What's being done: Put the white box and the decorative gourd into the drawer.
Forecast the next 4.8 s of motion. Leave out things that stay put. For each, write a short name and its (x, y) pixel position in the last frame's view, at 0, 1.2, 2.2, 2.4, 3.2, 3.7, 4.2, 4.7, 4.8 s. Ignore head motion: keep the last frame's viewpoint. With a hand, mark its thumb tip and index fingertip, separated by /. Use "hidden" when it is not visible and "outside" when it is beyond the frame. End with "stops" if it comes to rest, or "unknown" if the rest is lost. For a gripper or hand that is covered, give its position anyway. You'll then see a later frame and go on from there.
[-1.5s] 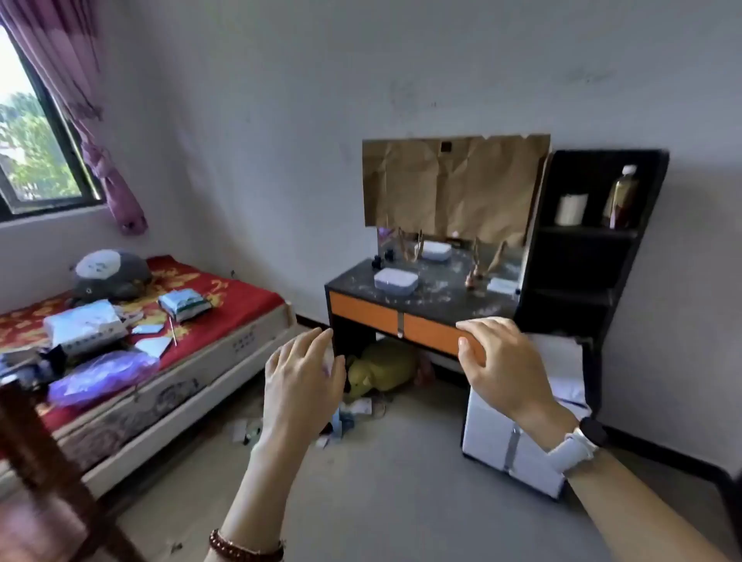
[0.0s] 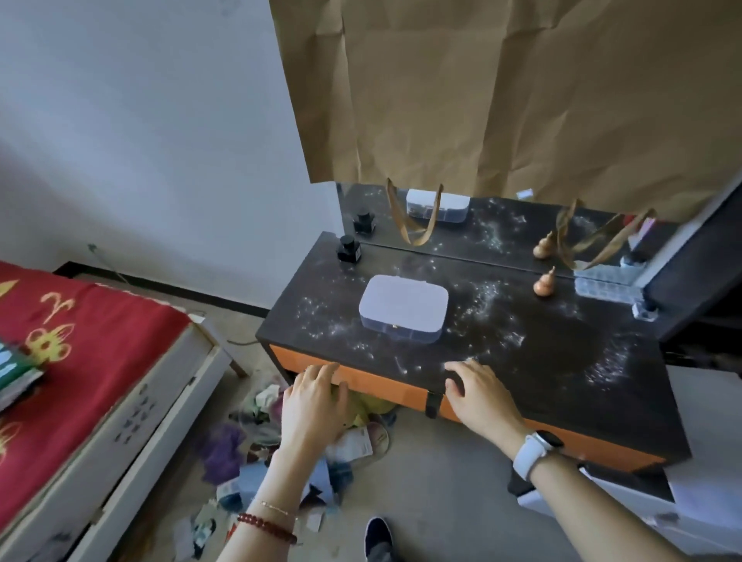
white lidded box: (403, 307) (417, 275) (488, 262) (497, 270) outside outside (715, 408) (718, 389) (718, 389)
decorative gourd: (545, 285) (545, 285) (542, 285) (552, 289) outside outside outside outside outside
left hand: (341, 377)/(335, 356) (405, 271)/(379, 261) (480, 259)/(442, 244) (486, 269)/(449, 251) (741, 386)/(685, 344) outside/(740, 390) (693, 410)/(642, 390) (727, 429)/(722, 395) (730, 436)/(725, 403)
right hand: (449, 376)/(444, 360) (439, 290)/(453, 279) (545, 285)/(544, 283) (560, 286)/(559, 287) outside outside outside outside outside

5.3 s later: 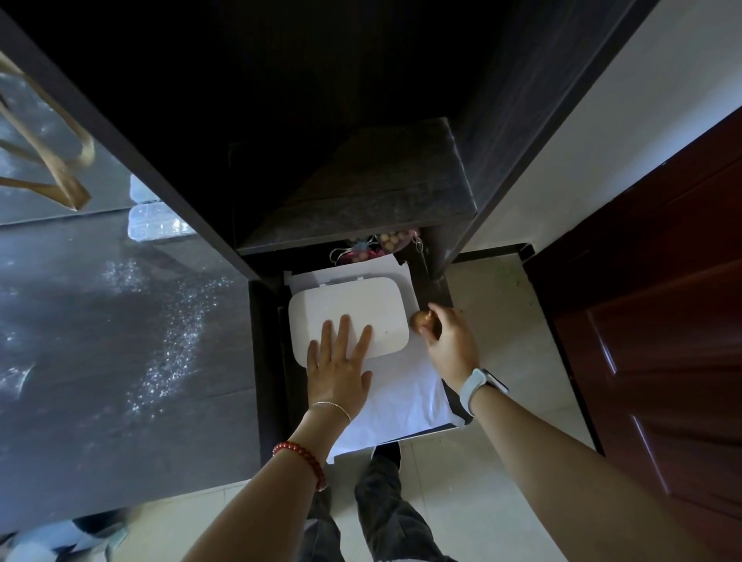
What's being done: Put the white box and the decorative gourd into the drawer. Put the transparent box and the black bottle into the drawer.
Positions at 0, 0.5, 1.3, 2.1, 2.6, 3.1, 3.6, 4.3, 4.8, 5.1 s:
transparent compartment box: (160, 221) (160, 221) (160, 221) (168, 222) (182, 263) (279, 335) (396, 397) (365, 388) stops
small clear bottle with black cap: (222, 238) (222, 238) hidden (193, 295) (226, 313) (389, 383) (451, 395) (422, 378) stops
left hand: (367, 362)/(365, 318) (245, 374)/(249, 347) (82, 324)/(75, 270) (156, 273)/(155, 232) (158, 298)/(167, 272) (261, 376)/(268, 333) (372, 450)/(373, 402) (353, 444)/(350, 397) (166, 423)/(172, 386) outside
right hand: (421, 327)/(429, 304) (319, 341)/(315, 323) (203, 248)/(236, 260) (179, 303)/(196, 273) (210, 340)/(223, 302) (366, 397)/(387, 367) (447, 402)/(450, 386) (422, 398)/(418, 366) (236, 411)/(243, 382) outside

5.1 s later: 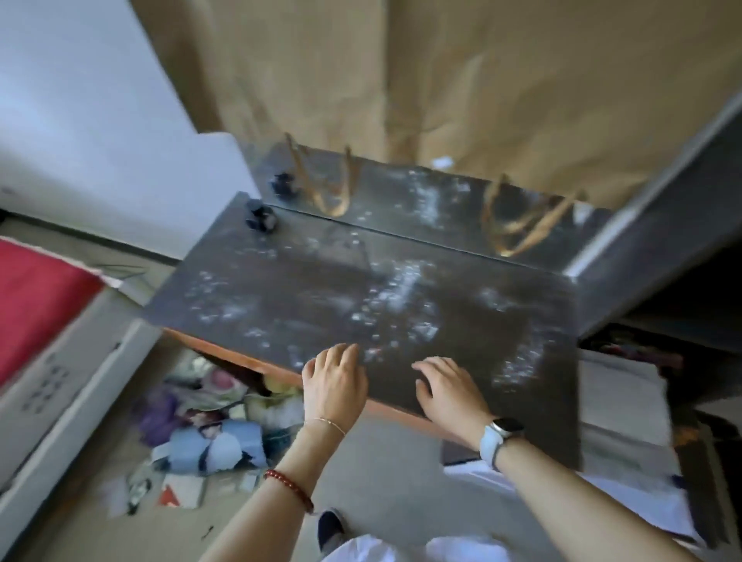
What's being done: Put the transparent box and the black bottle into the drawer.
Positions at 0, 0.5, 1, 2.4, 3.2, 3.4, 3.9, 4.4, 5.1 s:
square black ink bottle: (261, 216) (261, 216) (259, 218) (505, 452) outside (735, 529) (692, 494) (698, 490) hidden
left hand: (358, 370)/(354, 349) (203, 304)/(203, 289) (224, 257)/(214, 235) (443, 417)/(452, 396) (667, 526)/(667, 482) (663, 515)/(661, 473) (653, 514)/(640, 461) (668, 502)/(653, 459) outside
right hand: (418, 377)/(411, 362) (265, 297)/(266, 286) (248, 223)/(253, 194) (483, 440)/(545, 424) outside outside (728, 516)/(701, 471) (725, 514)/(720, 463) outside

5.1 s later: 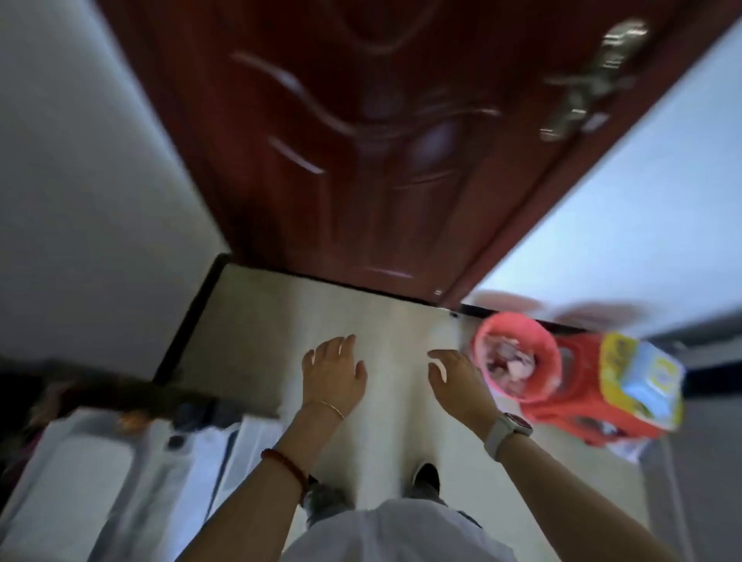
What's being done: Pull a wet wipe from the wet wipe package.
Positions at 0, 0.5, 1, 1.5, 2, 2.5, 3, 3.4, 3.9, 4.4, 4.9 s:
left hand: (360, 358)/(351, 331) (728, 416)/(712, 396) (720, 361)/(711, 346) (646, 374)/(653, 348) (638, 376)/(653, 356) (636, 380)/(651, 359) (665, 383)/(672, 365) (661, 403)/(657, 385) (653, 394)/(660, 391) (653, 366)/(654, 367) (652, 358)/(656, 358)
right hand: (431, 365)/(428, 352) outside outside (654, 366)/(676, 371) (647, 388)/(662, 375) (693, 377)/(690, 377) (676, 393)/(681, 389) (672, 401)/(680, 390) (674, 400)/(683, 389) (665, 398)/(680, 391) (667, 390)/(663, 389)

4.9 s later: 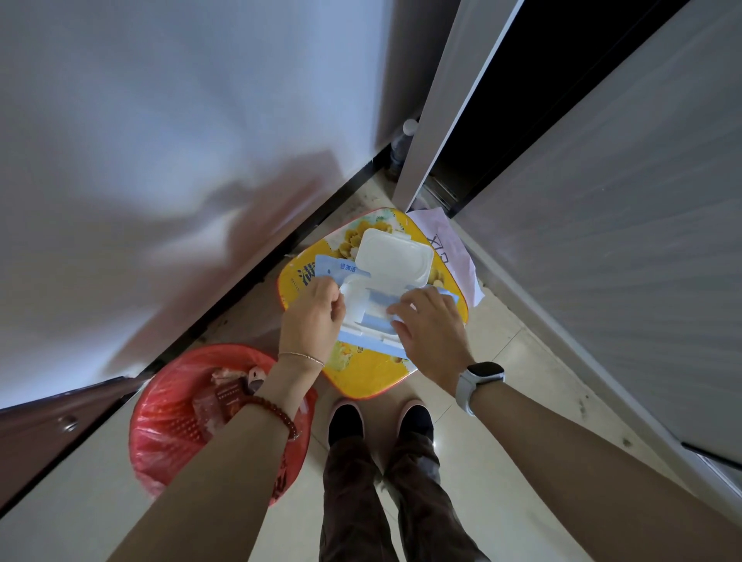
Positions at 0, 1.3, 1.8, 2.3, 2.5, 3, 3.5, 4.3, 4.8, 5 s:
white wet wipe: hidden hidden (394, 303) (434, 292) (460, 298) (555, 294) hidden hidden hidden hidden
left hand: (334, 293)/(332, 299) (354, 313)/(344, 292) (350, 311)/(342, 294) (352, 317)/(344, 292) (362, 318)/(349, 294) (399, 350)/(400, 290) unknown
right hand: (399, 314)/(395, 314) (388, 322)/(393, 317) (408, 292)/(405, 300) (508, 268)/(501, 274) (538, 277)/(532, 287) (653, 268)/(645, 271) unknown

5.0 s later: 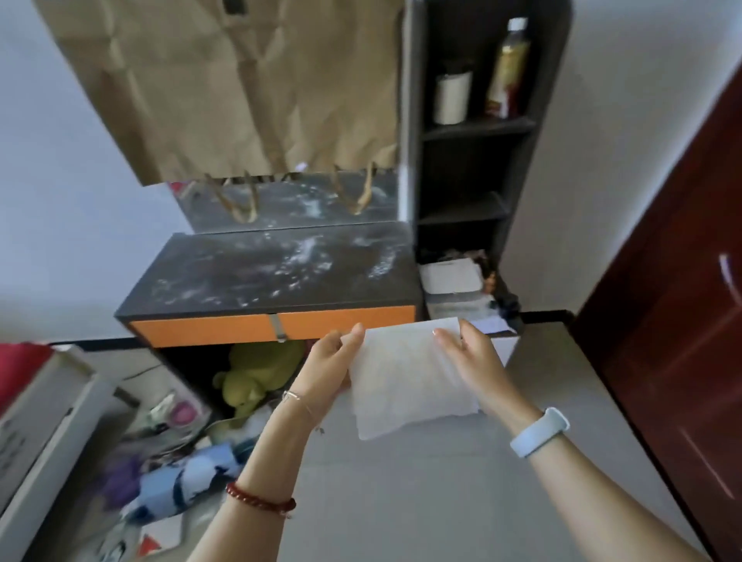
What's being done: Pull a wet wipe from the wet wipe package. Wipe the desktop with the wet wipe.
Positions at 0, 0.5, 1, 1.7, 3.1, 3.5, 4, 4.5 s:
white wet wipe: (409, 374) (316, 284) (297, 237) (333, 249) (388, 246) (396, 242) (338, 246) (397, 224)
left hand: (365, 325)/(360, 351) (288, 278)/(278, 262) (270, 230)/(269, 217) (336, 248)/(330, 247) (334, 260)/(334, 257) (338, 258)/(335, 253) (327, 251)/(325, 247) (328, 251)/(327, 248)
right hand: (432, 330)/(451, 349) (332, 273)/(328, 273) (321, 233)/(301, 228) (343, 237)/(337, 241) (395, 256)/(396, 245) (388, 251)/(397, 247) (348, 254)/(338, 255) (392, 235)/(399, 228)

